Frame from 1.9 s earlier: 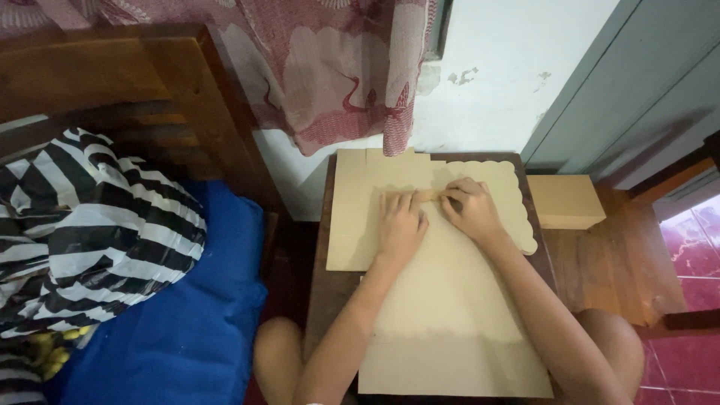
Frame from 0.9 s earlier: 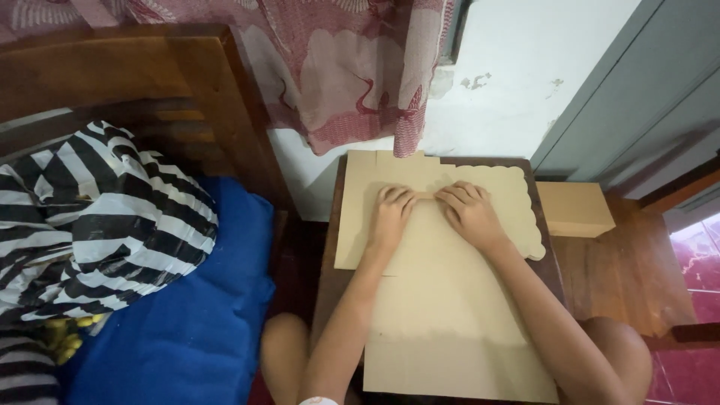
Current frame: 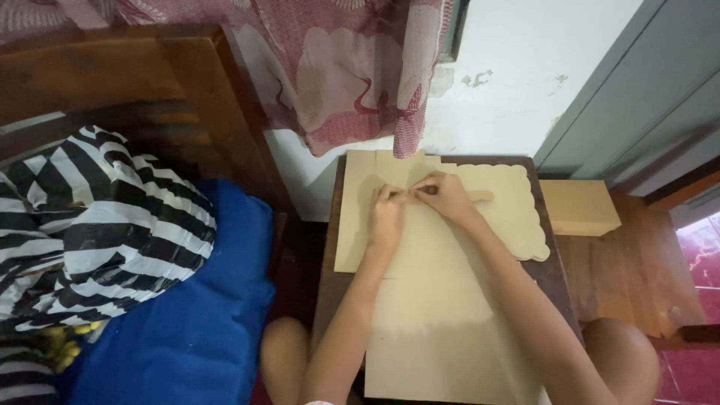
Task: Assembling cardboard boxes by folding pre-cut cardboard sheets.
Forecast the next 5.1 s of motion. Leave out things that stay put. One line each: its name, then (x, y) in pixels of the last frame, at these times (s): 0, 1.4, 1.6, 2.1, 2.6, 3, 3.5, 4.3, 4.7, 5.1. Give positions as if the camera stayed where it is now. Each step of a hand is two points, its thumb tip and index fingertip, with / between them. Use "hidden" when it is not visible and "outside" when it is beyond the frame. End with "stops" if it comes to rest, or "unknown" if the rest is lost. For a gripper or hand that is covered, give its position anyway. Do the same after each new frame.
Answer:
pre-cut cardboard sheet with scalloped flap: (454, 292) (457, 301) (461, 313) (464, 321) stops
left hand: (405, 198)/(406, 194) (416, 230)/(402, 211) (419, 239)/(406, 224) (425, 253)/(412, 237) (424, 250)/(413, 240) (414, 249)/(412, 241) (410, 250)/(409, 244) (409, 245)/(407, 242) (410, 250)/(408, 238) (433, 263)/(418, 234)
right hand: (415, 192)/(415, 188) (404, 201)/(405, 198) (409, 210)/(410, 209) (411, 223)/(413, 217) (406, 222)/(413, 218) (414, 224)/(417, 214) (406, 225)/(410, 221) (409, 223)/(416, 219) (426, 226)/(432, 222) (416, 223)/(426, 219)

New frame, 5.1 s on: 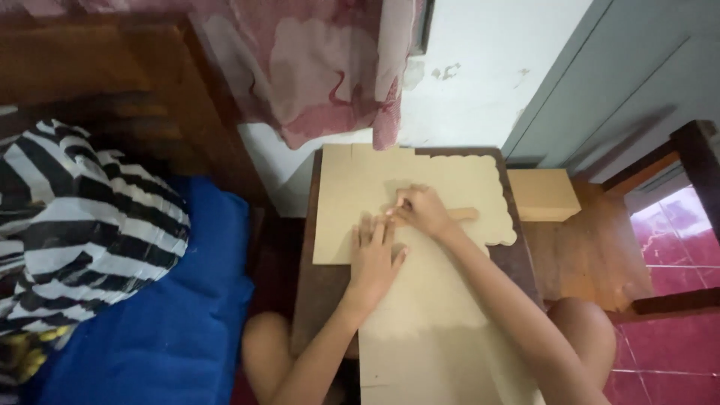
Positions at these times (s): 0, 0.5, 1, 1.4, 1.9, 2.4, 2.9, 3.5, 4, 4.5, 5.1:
left hand: (408, 250)/(393, 223) (410, 253)/(392, 225) (411, 254)/(392, 225) (411, 253)/(393, 225) (413, 252)/(393, 227) (410, 251)/(393, 227) (410, 252)/(393, 227) (424, 242)/(417, 220) stops
right hand: (392, 213)/(401, 208) (408, 216)/(418, 214) (405, 212)/(414, 210) (418, 219)/(432, 213) (408, 212)/(418, 209) (432, 217)/(436, 210) (422, 213)/(432, 208) (426, 208)/(431, 206) (445, 212)/(456, 207) (426, 214)/(436, 210) (451, 213)/(460, 206)

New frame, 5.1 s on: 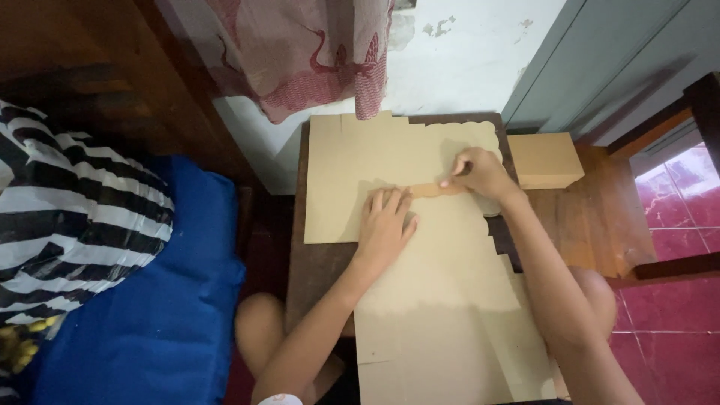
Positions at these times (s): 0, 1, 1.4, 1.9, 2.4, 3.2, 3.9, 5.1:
right hand: (448, 185)/(457, 177) (474, 182)/(480, 178) (446, 178)/(450, 176) (453, 181)/(460, 176) (464, 181)/(471, 173) (465, 182)/(472, 181) (453, 184)/(454, 180) (442, 184)/(445, 179)

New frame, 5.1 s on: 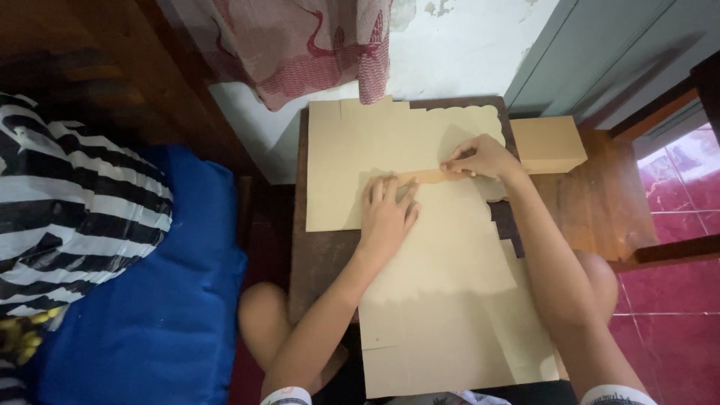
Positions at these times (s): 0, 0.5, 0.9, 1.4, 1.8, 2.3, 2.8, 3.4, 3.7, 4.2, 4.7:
left hand: (417, 205)/(416, 186) (417, 212)/(422, 193) (435, 231)/(438, 201) (440, 234)/(438, 204) (439, 237)/(436, 208) (441, 234)/(436, 209) (438, 236)/(434, 207) (436, 234)/(436, 203) (437, 234)/(437, 203) (436, 233)/(438, 204) (432, 227)/(434, 208)
right hand: (446, 171)/(449, 166) (434, 174)/(434, 172) (415, 175)/(416, 173) (402, 177)/(402, 173) (376, 179)/(377, 175) (379, 179)/(378, 176) (416, 173)/(414, 170) (435, 172)/(436, 170) (445, 172)/(445, 168) (472, 167)/(477, 168) (478, 161)/(478, 149)

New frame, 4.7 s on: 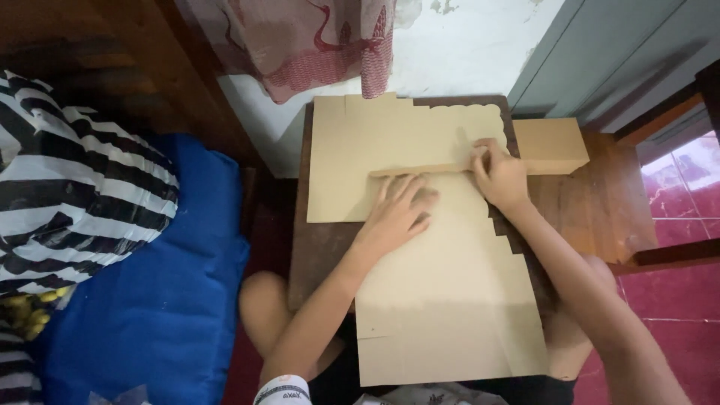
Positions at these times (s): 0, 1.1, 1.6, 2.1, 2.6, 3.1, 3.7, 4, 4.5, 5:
left hand: (430, 220)/(432, 202) (436, 213)/(432, 181) (444, 185)/(437, 154) (449, 179)/(448, 154) stops
right hand: (479, 157)/(478, 145) (466, 158)/(474, 148) (461, 151)/(470, 150) (466, 142)/(463, 144) (454, 151)/(453, 144) (456, 148)/(451, 144) (454, 145)/(453, 136) (454, 146)/(453, 139) (452, 151)/(455, 146) (450, 149)/(455, 146)

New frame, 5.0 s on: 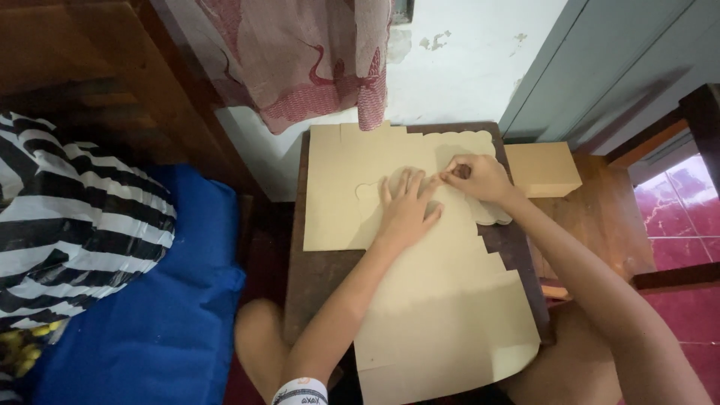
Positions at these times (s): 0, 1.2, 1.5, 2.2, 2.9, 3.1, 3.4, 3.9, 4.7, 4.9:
left hand: (441, 206)/(437, 182) (441, 206)/(438, 182) (441, 206)/(438, 181) (384, 185)/(377, 176) (369, 186)/(367, 173) (376, 183)/(372, 172) (375, 179)/(379, 180) (382, 185)/(378, 181) (388, 181)/(377, 169) (387, 191)/(382, 173)
right hand: (441, 177)/(447, 174) (445, 178)/(447, 171) (446, 179)/(447, 173) (435, 188)/(442, 175) (437, 182)/(436, 183) (410, 204)/(404, 186) (396, 214)/(395, 190) stops

